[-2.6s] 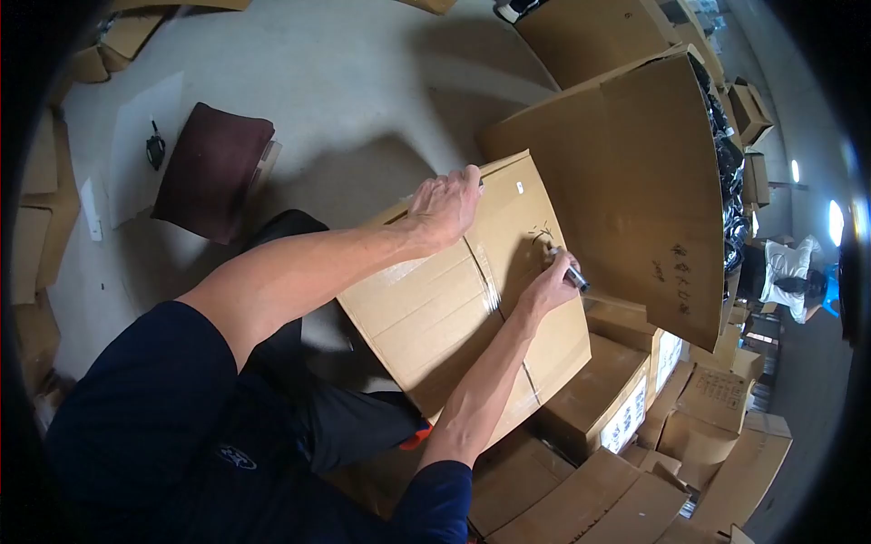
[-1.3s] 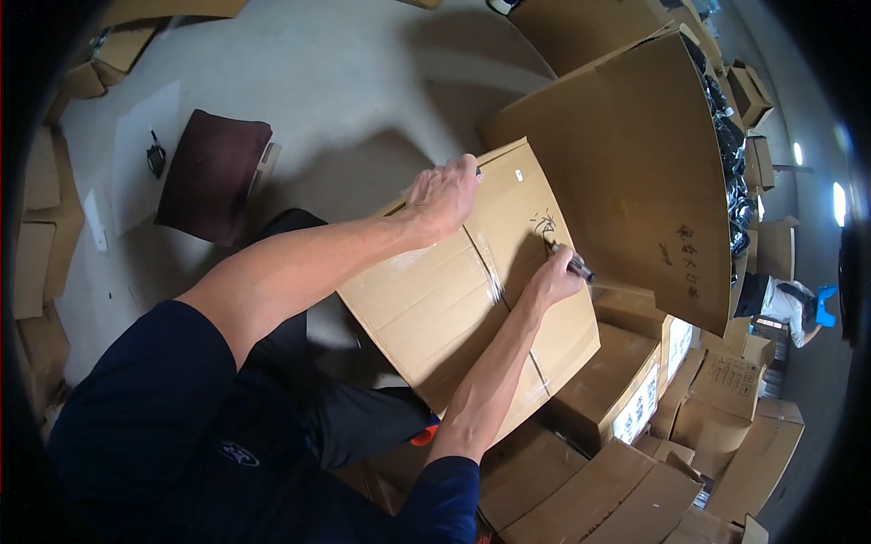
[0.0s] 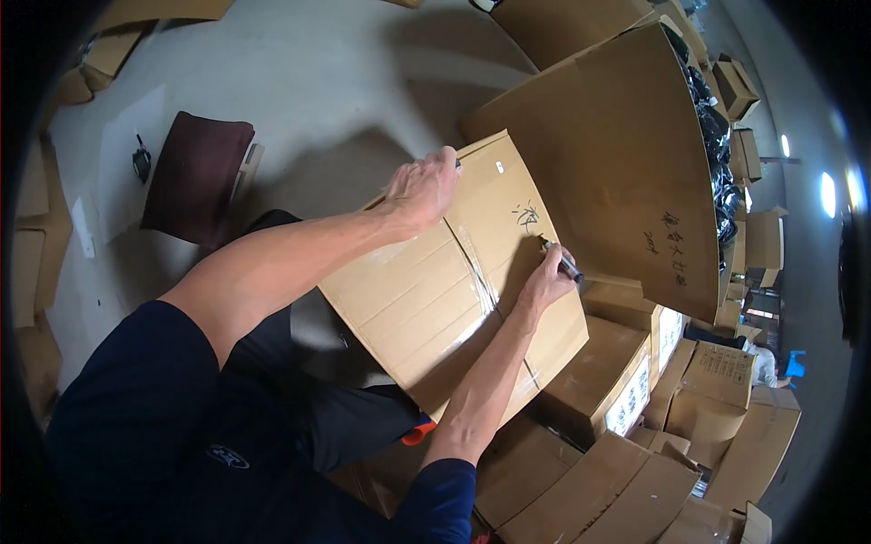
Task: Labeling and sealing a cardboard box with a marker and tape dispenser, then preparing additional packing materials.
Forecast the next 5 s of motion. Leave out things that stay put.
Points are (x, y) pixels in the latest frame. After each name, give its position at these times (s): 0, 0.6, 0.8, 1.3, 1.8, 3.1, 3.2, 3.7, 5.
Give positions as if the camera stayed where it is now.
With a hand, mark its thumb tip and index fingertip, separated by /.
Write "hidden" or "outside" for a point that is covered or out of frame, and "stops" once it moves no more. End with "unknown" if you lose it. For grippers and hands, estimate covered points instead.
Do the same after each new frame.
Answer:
black marker pen: (563, 262) (566, 267) (563, 265) (562, 267) (563, 267) (572, 283) (566, 279) (574, 290) (578, 295)
right hand: (557, 245)/(550, 248) (564, 251)/(556, 253) (563, 251)/(556, 253) (558, 251)/(551, 253) (559, 252)/(552, 253) (567, 262)/(563, 263) (565, 264)/(559, 263) (571, 269)/(565, 271) (577, 282)/(569, 284)

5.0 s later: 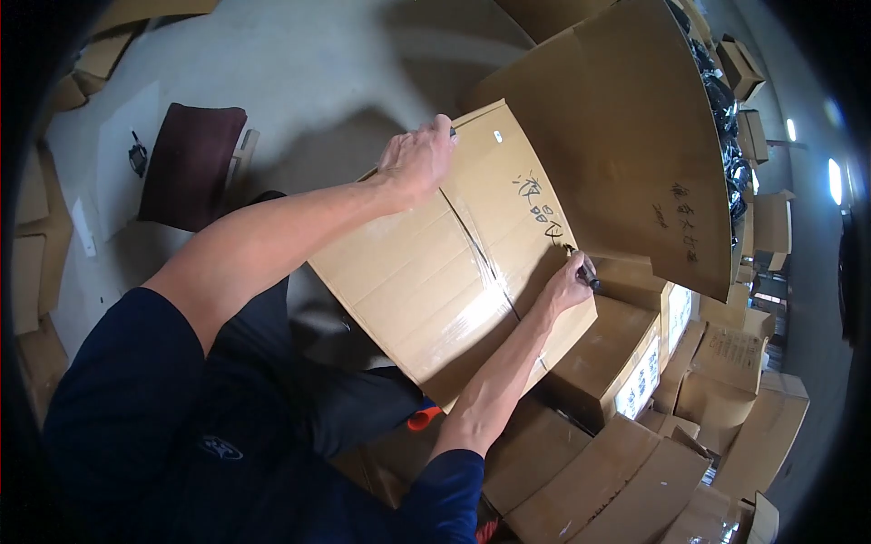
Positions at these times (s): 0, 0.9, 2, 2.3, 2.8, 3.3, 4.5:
black marker pen: (584, 271) (581, 276) (563, 296) (541, 239) (531, 234) (533, 242) (546, 251)
right hand: (582, 257)/(574, 259) (579, 266)/(569, 268) (565, 284)/(554, 282) (536, 224)/(535, 221) (526, 218)/(524, 219) (527, 224)/(524, 225) (537, 233)/(528, 238)

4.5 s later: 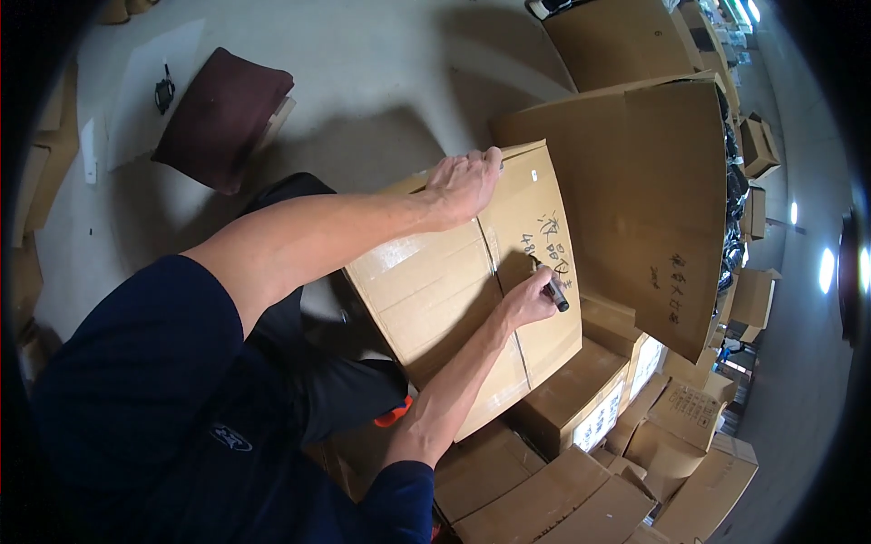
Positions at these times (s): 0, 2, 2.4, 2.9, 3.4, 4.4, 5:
black marker pen: (551, 286) (553, 300) (555, 302) (555, 308) (557, 306) (561, 318) (559, 320)
right hand: (547, 268)/(537, 271) (552, 285)/(547, 284) (557, 288)/(550, 288) (555, 292)/(548, 292) (553, 291)/(548, 289) (562, 301)/(555, 300) (559, 305)/(550, 304)

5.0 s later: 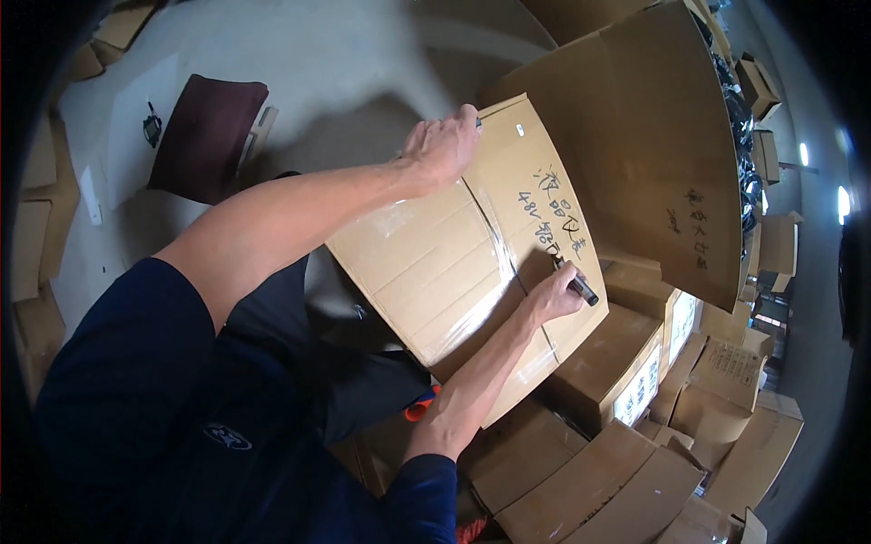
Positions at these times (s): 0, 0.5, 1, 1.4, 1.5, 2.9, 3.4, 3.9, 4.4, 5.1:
black marker pen: (578, 282) (577, 276) (576, 281) (578, 278) (578, 282) (578, 287) (569, 308) (529, 247) (540, 262) (540, 269)
right hand: (575, 265)/(566, 266) (575, 261)/(567, 261) (577, 265)/(567, 267) (577, 265)/(570, 264) (575, 265)/(569, 264) (575, 273)/(565, 272) (575, 293)/(563, 294) (520, 230)/(521, 231) (535, 246)/(531, 246) (539, 252)/(535, 250)

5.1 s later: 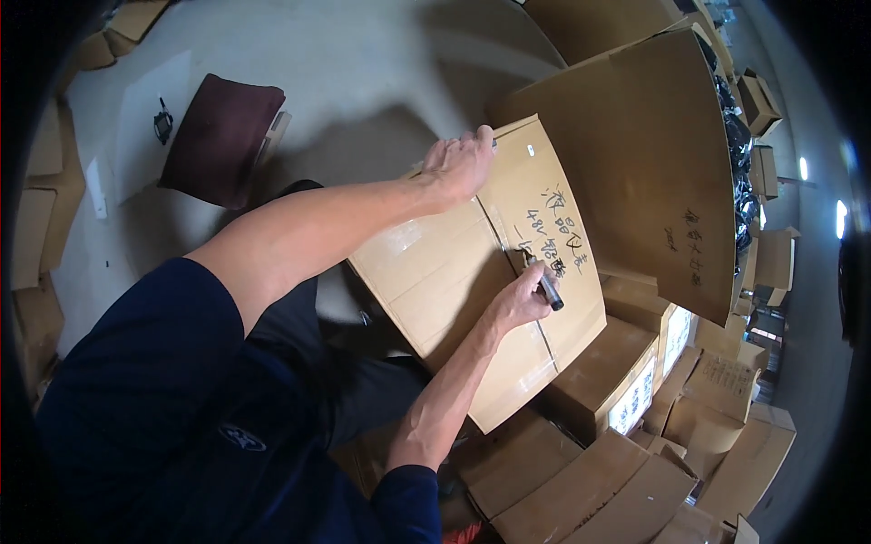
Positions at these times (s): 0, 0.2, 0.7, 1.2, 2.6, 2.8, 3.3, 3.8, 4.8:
black marker pen: (544, 282) (548, 280) (548, 288) (554, 291) (554, 299) (555, 302) (550, 294) (560, 311) (562, 321)
right hand: (543, 265)/(540, 264) (548, 267)/(546, 266) (547, 270)/(541, 271) (555, 275)/(549, 276) (552, 283)/(551, 279) (556, 281)/(548, 283) (545, 275)/(545, 274) (561, 298)/(555, 298) (563, 309)/(560, 306)

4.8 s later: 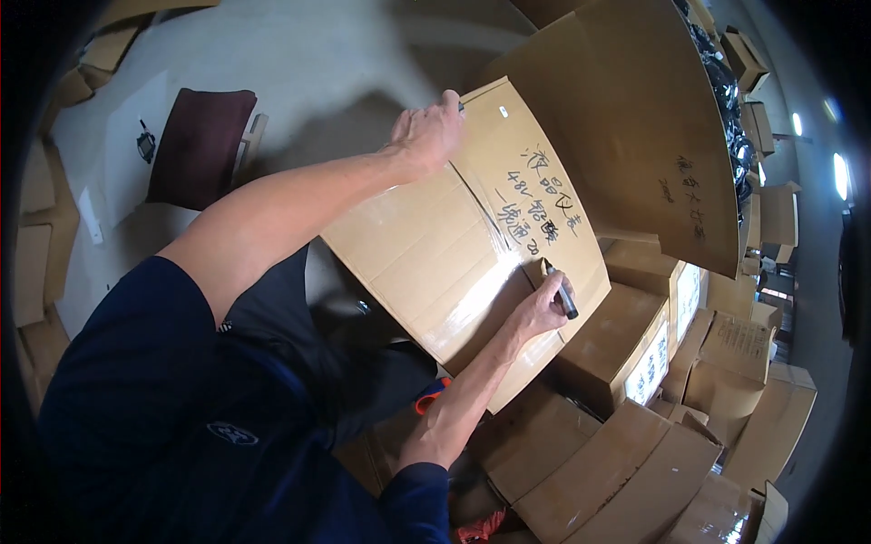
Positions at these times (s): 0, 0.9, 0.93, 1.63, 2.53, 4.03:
black marker pen: (561, 290) (571, 316) (572, 316) (571, 316) (557, 295) (562, 316)
right hand: (560, 276)/(557, 274) (576, 300)/(570, 300) (575, 299)/(569, 298) (571, 298)/(566, 298) (556, 283)/(560, 281) (567, 300)/(558, 301)

